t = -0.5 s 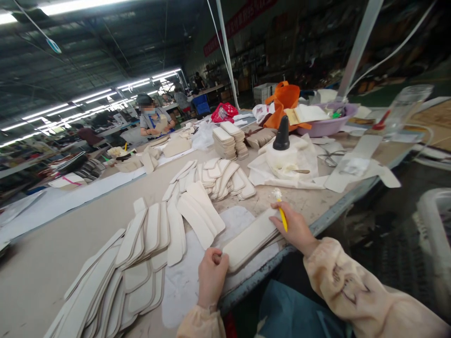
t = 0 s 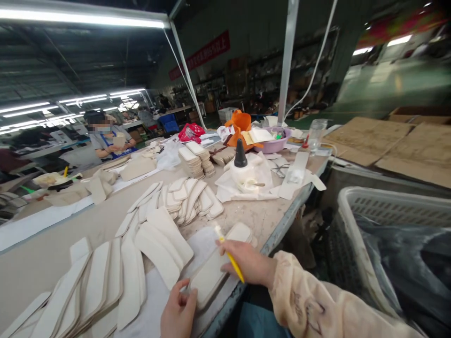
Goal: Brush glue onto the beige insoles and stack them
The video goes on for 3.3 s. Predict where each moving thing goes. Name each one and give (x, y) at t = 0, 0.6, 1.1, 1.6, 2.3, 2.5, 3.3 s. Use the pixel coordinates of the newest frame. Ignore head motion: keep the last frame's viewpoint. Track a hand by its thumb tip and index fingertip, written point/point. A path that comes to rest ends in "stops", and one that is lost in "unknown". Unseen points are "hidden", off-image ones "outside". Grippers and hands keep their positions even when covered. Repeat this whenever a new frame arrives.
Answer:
yellow glue brush: (231, 257) (252, 230) (253, 223) (224, 210) (220, 220) (220, 220) (226, 210)
beige insole with white layer: (217, 266) (220, 265) (218, 264) (195, 279) (207, 299) (207, 299) (217, 292)
left hand: (196, 286)/(190, 283) (195, 287)/(189, 282) (191, 291)/(187, 284) (193, 280)/(199, 274) (204, 307)/(211, 287) (204, 308)/(210, 285) (222, 337)/(243, 323)
right hand: (225, 268)/(222, 255) (244, 234)/(244, 228) (239, 228)/(242, 221) (198, 226)/(211, 211) (194, 241)/(206, 221) (195, 241)/(206, 222) (207, 225)/(215, 209)

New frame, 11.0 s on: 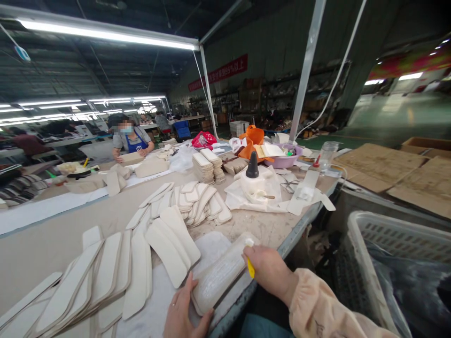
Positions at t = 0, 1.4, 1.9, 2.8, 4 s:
yellow glue brush: (249, 261) (273, 277) (263, 243) (254, 240) (256, 235)
white insole layer: (181, 235) (181, 235) (219, 278) (226, 264) (223, 269)
left hand: (204, 306)/(191, 273) (154, 283)/(157, 278) (186, 300)/(186, 298) (198, 294)/(200, 303) (197, 292)/(198, 302)
right hand: (243, 261)/(244, 266) (261, 274)/(257, 268) (253, 238)/(254, 237) (243, 240)/(251, 237) (250, 240)/(252, 235)

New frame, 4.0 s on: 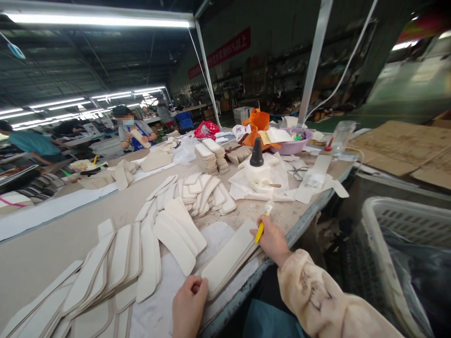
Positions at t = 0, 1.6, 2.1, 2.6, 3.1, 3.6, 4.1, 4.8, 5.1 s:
yellow glue brush: (262, 225) (254, 217) (221, 222) (222, 224) (225, 231) (230, 235) (225, 242) (232, 241) (236, 237)
beige insole: (230, 261) (198, 289) (192, 317) (210, 284) (211, 292) (223, 302) (211, 289) (222, 301) (226, 301)
white insole layer: (229, 257) (220, 261) (212, 274) (217, 274) (216, 283) (226, 291) (216, 280) (224, 291) (227, 291)
left hand: (204, 279)/(205, 288) (197, 293)/(190, 262) unknown
right hand: (255, 230)/(258, 226) (227, 223)/(241, 215) (196, 228)/(213, 222) (205, 228)/(215, 226) (205, 239)/(218, 230) (210, 239)/(223, 234) (205, 252)/(216, 241) (213, 253)/(224, 242) (215, 250)/(228, 238)

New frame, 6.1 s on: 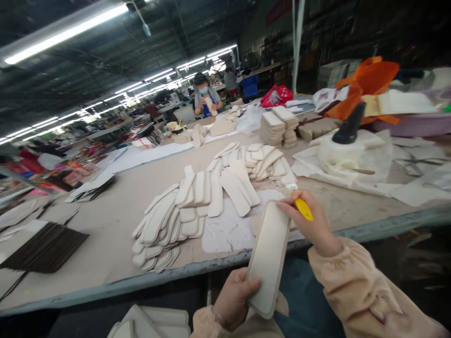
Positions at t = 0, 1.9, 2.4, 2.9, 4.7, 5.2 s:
yellow glue brush: (301, 205) hidden outside outside (386, 154) (380, 157)
beige insole: (268, 258) outside hidden hidden hidden hidden
white insole layer: (268, 258) outside hidden hidden hidden hidden

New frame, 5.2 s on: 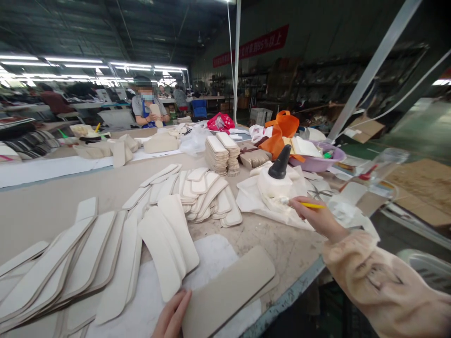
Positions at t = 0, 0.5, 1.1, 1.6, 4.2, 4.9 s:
yellow glue brush: (303, 204) (274, 241) (220, 311) (268, 267) hidden (309, 314)
white insole layer: (180, 233) (180, 233) (180, 233) (180, 233) (180, 233) (251, 336)

